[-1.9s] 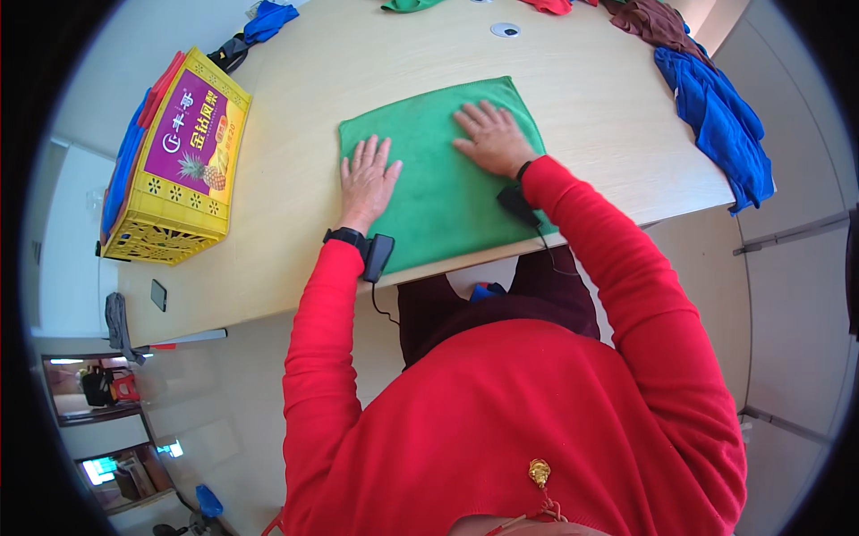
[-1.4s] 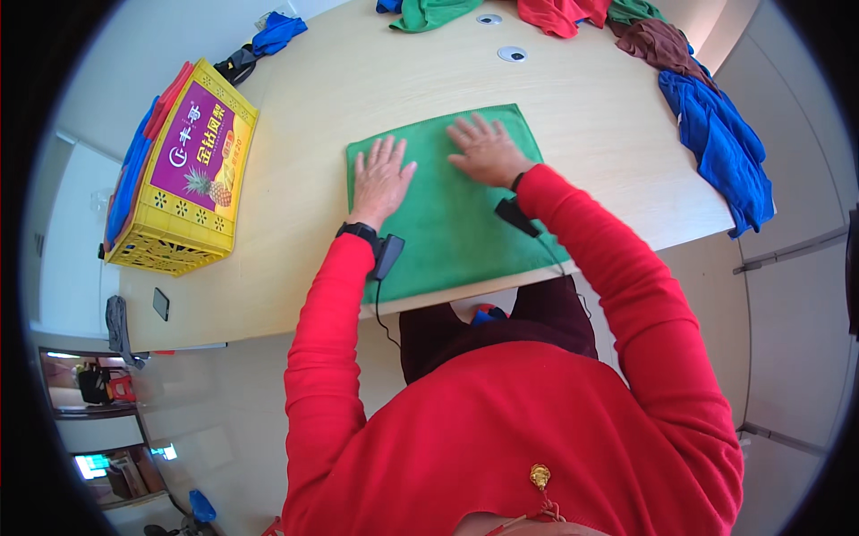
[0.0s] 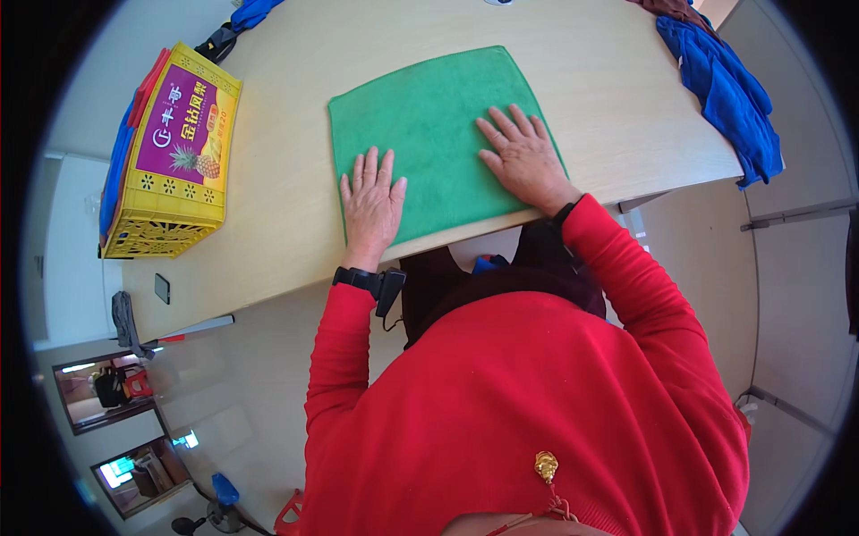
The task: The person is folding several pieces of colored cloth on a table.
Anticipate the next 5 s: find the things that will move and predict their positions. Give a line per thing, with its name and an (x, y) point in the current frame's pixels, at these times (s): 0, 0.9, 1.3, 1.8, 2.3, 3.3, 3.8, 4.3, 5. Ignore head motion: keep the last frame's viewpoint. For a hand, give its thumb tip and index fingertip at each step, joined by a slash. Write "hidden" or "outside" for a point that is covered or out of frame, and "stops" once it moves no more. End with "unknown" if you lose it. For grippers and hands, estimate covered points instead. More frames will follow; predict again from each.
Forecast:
green towel: (440, 142) (440, 142) (440, 142) (442, 144) (420, 152) (423, 145) (426, 147) (420, 145) (426, 151)
left hand: (401, 182)/(387, 152) (408, 214)/(386, 183) (382, 223)/(361, 196) (367, 232)/(371, 222) (336, 166)/(325, 143) (364, 182)/(360, 148) (376, 170)/(366, 138) (380, 217)/(366, 184) (333, 148)/(318, 123)
right hand: (483, 153)/(482, 119) (493, 181)/(492, 143) (528, 168)/(527, 135) (527, 177)/(525, 153) (436, 217)/(428, 198) (508, 200)/(513, 168) (469, 154)/(463, 128) (471, 80)/(471, 54) (535, 192)/(543, 162)

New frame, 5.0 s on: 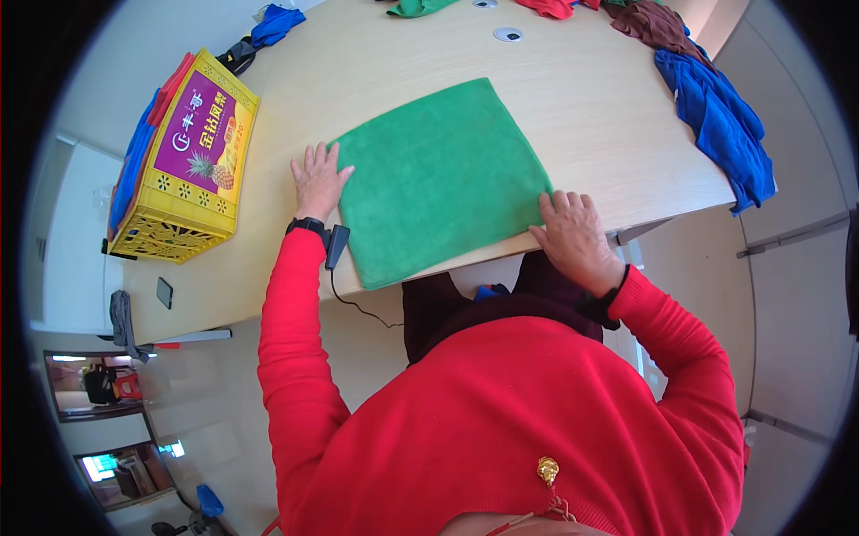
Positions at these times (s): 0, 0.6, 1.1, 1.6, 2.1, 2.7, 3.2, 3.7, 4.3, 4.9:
left hand: (348, 172)/(335, 146) (397, 282)/(388, 240) (377, 283)/(382, 259) (355, 263)/(360, 251) (337, 210)/(337, 211) (354, 169)/(350, 176) (350, 198)/(342, 210) (345, 196)/(337, 203) (345, 199)/(329, 196) (418, 198)/(403, 168)
right hand: (538, 222)/(547, 194) (481, 224)/(478, 183) (525, 255)/(520, 199) (548, 210)/(531, 190) (523, 156)/(521, 155) (516, 131)/(524, 136) (529, 158)/(538, 160) (531, 160)/(541, 159) (541, 161)/(546, 147) (434, 196)/(434, 162)

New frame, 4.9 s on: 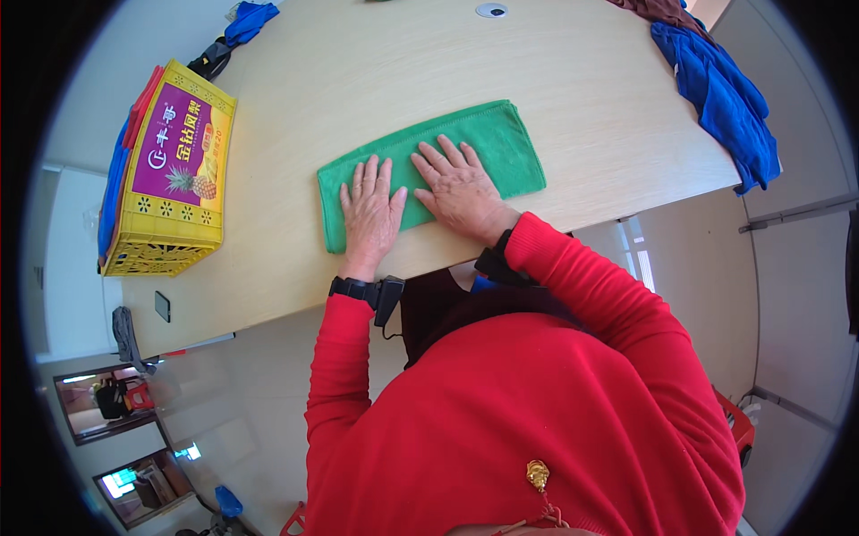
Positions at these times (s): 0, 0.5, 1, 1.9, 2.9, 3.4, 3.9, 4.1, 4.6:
left hand: (403, 194)/(384, 164) (377, 191)/(354, 165) (387, 203)/(360, 177) (380, 214)/(383, 210) (379, 243)/(385, 241) (385, 242)/(391, 241) (388, 242)/(394, 241) (381, 242)/(387, 240) (446, 234)/(437, 204)
right hand: (419, 192)/(417, 155) (474, 166)/(477, 130) (494, 174)/(495, 137) (797, 397)/(783, 396) (821, 417)/(806, 455) unknown

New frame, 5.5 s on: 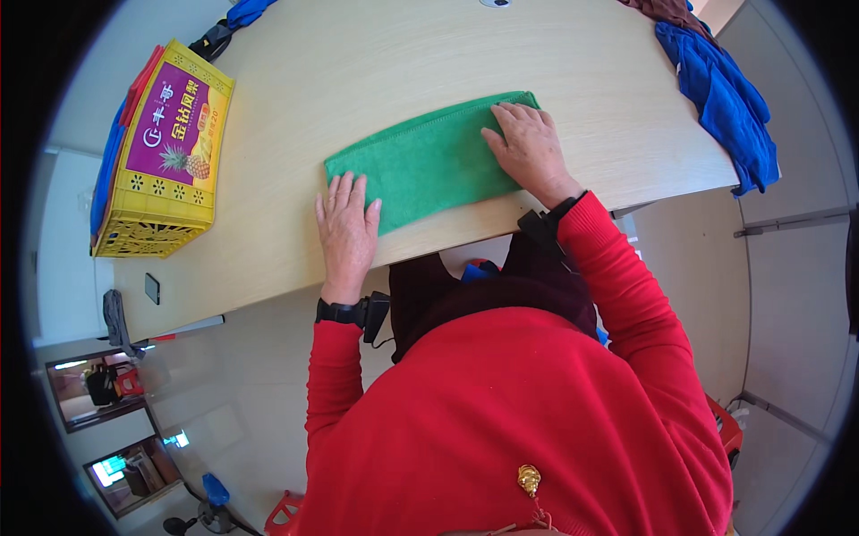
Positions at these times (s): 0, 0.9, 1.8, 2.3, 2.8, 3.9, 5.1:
green towel: (438, 161) (438, 161) (438, 161) (439, 163) (442, 163) (437, 169) (414, 107)
left hand: (377, 202)/(361, 177) (470, 210)/(477, 191) (356, 189)/(337, 195) (349, 182)/(340, 189) (349, 180)/(347, 185) (352, 175)/(345, 162) (315, 191)/(314, 178)

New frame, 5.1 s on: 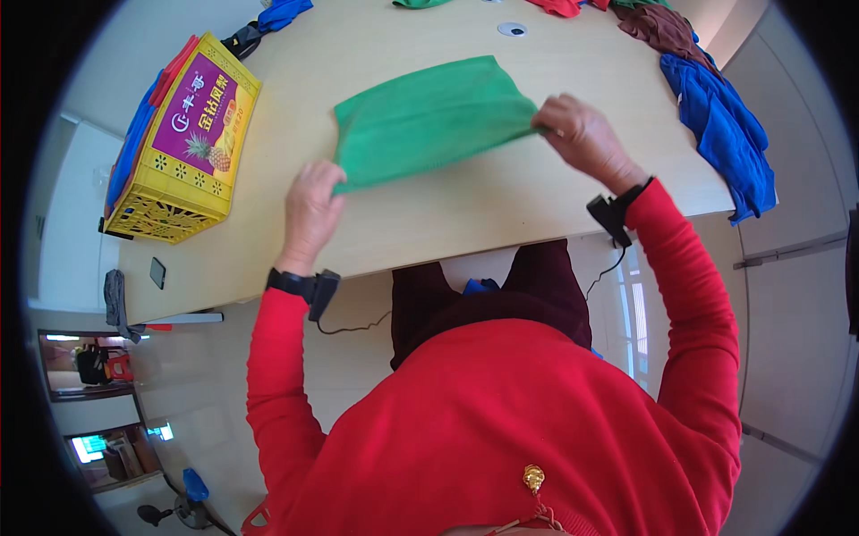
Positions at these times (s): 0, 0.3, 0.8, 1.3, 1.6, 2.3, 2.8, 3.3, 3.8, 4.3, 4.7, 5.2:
green towel: (432, 123) (431, 161) (429, 175) stops
left hand: (333, 193)/(335, 181) (356, 253)/(357, 243) (405, 146)/(409, 123) (424, 148)/(418, 119) (403, 198)/(403, 164) (406, 207)/(398, 173) unknown
right hand: (545, 129)/(543, 123) (548, 201)/(546, 194) (433, 195)/(425, 162) (433, 216)/(426, 184) (455, 207)/(447, 174) (471, 201)/(469, 162) (420, 183)/(429, 142) (489, 150)/(509, 116) (438, 147)/(450, 111) (413, 132)/(420, 101) (439, 112)/(445, 88) (464, 134)/(471, 103)

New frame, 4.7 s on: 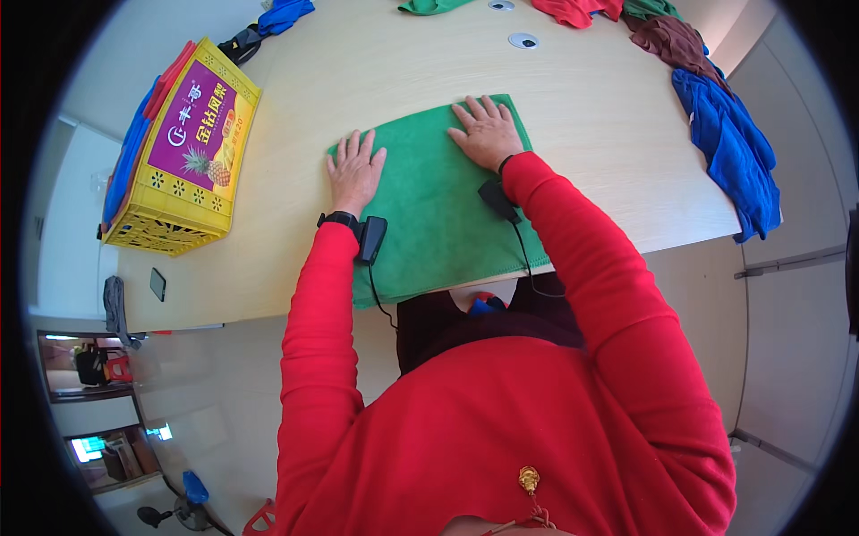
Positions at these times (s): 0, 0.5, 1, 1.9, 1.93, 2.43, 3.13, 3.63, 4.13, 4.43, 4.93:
green towel: (438, 198) (438, 198) (438, 198) (438, 198) (438, 198) (438, 198) (433, 219) (430, 181) (426, 183) (426, 180) (434, 197)
left hand: (382, 153)/(369, 131) (379, 187)/(362, 161) (411, 224)/(399, 190) (391, 234)/(389, 206) (384, 237)/(382, 209) (376, 301)/(379, 274) (350, 312)/(347, 304) (338, 180)/(330, 178) (334, 197)/(317, 181) (342, 240)/(321, 224) (337, 253)/(317, 234)
right hand: (451, 131)/(457, 104) (476, 156)/(484, 122) (464, 201)/(464, 163) (458, 201)/(446, 184) (467, 199)/(455, 181) (534, 237)/(531, 196) (558, 245)/(550, 236) (498, 131)/(502, 122) (512, 134)/(521, 121) (533, 175)/(532, 155) (540, 205)/(540, 183)

